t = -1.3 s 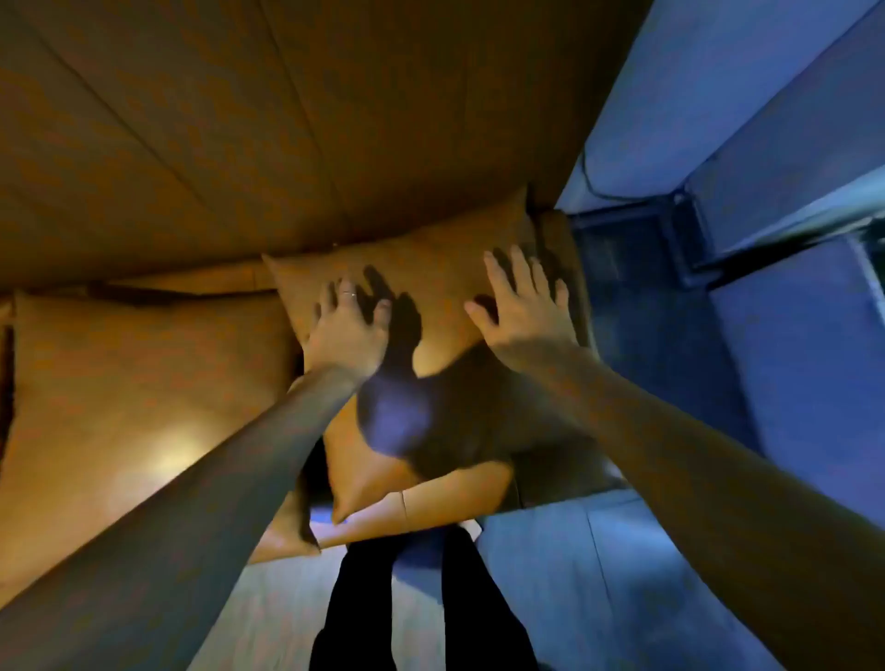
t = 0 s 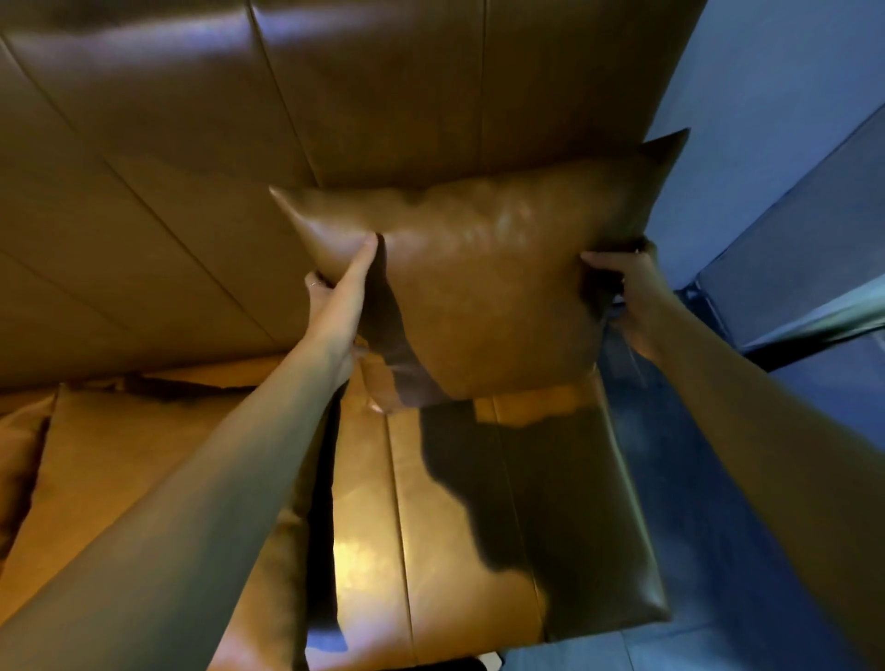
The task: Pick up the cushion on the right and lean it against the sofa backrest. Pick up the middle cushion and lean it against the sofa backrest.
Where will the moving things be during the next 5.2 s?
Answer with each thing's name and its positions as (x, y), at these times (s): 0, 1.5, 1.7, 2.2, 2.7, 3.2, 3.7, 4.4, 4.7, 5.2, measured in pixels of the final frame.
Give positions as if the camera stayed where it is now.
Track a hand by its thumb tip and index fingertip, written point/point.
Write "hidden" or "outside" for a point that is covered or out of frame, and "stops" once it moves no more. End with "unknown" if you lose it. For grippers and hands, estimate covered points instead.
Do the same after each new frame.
brown leather cushion: (484, 284) (518, 273) (486, 289) stops
brown leather cushion: (152, 498) (152, 498) (152, 498) (145, 549) (166, 530) (124, 383) (128, 336) (177, 327) (193, 329) (180, 327)
left hand: (372, 237)/(322, 267) (281, 307)/(279, 306) (173, 366)/(174, 367) (80, 455)/(62, 445) (70, 426)/(76, 438) outside outside outside outside outside
right hand: (580, 256)/(613, 234) (395, 290)/(432, 222) (268, 351)/(289, 290) (195, 437)/(248, 406) (229, 417)/(302, 418) (152, 303)/(279, 295) (138, 274)/(235, 254) (178, 270)/(270, 248) (177, 267)/(279, 249) outside

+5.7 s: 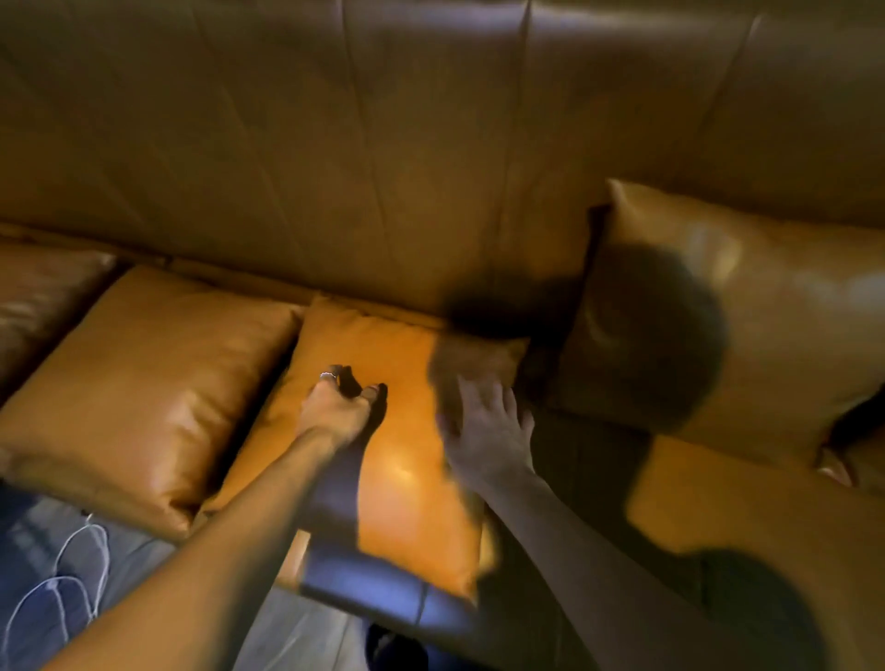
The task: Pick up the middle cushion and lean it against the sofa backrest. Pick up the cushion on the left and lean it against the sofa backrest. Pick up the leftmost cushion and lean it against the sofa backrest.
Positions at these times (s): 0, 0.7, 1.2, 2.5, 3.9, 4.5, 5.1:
brown leather cushion: (384, 436) (386, 423) (404, 298) (406, 268) (174, 227) stops
brown leather cushion: (149, 387) (149, 387) (149, 387) (149, 387) (227, 412) (221, 315) (227, 253)
left hand: (378, 382)/(344, 376) (325, 347)/(294, 364) (313, 249)/(306, 270) (326, 258)/(312, 260) (104, 305)/(88, 317) (40, 204)/(54, 245) (71, 157)/(70, 192)
right hand: (439, 411)/(460, 373) (449, 373)/(496, 390) (465, 289)/(525, 278) (476, 258)/(546, 254) (197, 323)/(272, 313) (174, 261)/(260, 245) (169, 210)/(235, 189)

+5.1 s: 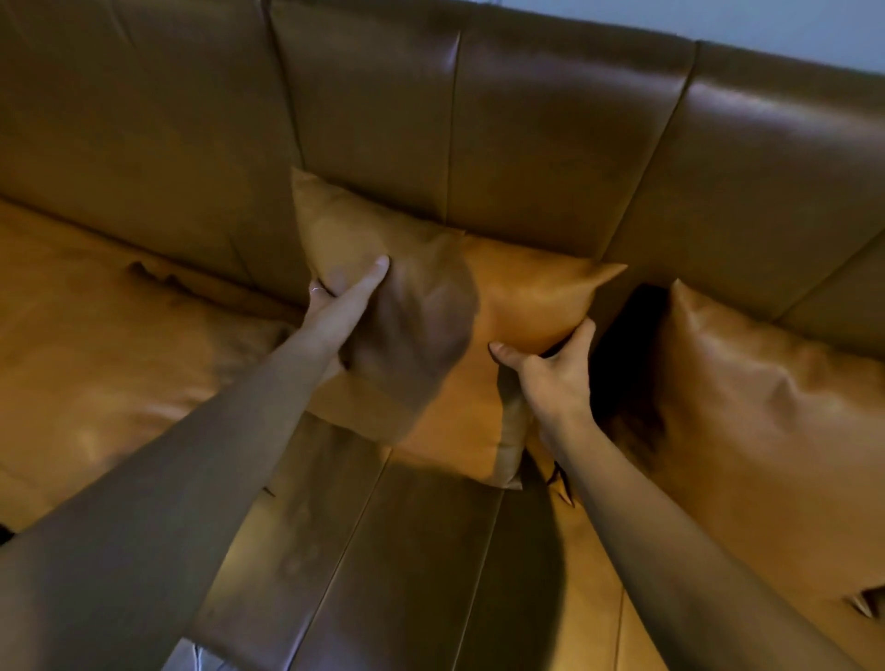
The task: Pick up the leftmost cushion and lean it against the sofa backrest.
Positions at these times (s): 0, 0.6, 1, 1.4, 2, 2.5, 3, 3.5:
brown leather cushion: (431, 339) (443, 331) (445, 332) (457, 341) stops
brown leather cushion: (118, 374) (118, 374) (118, 374) (118, 374) (118, 374) (135, 389) (128, 323) (178, 234)
left hand: (386, 256)/(328, 278) (400, 259)/(330, 271) (378, 338)/(352, 352) (169, 421)/(172, 429) (32, 376)/(1, 375) (69, 324)/(45, 337) (22, 246)/(36, 292) (92, 209)/(96, 236)
right hand: (494, 337)/(561, 311) (504, 337)/(574, 311) (493, 394)/(561, 357) (279, 472)/(305, 442) (142, 394)/(219, 387) (172, 387)/(242, 398) (167, 353)/(220, 335) (209, 263)/(285, 248)

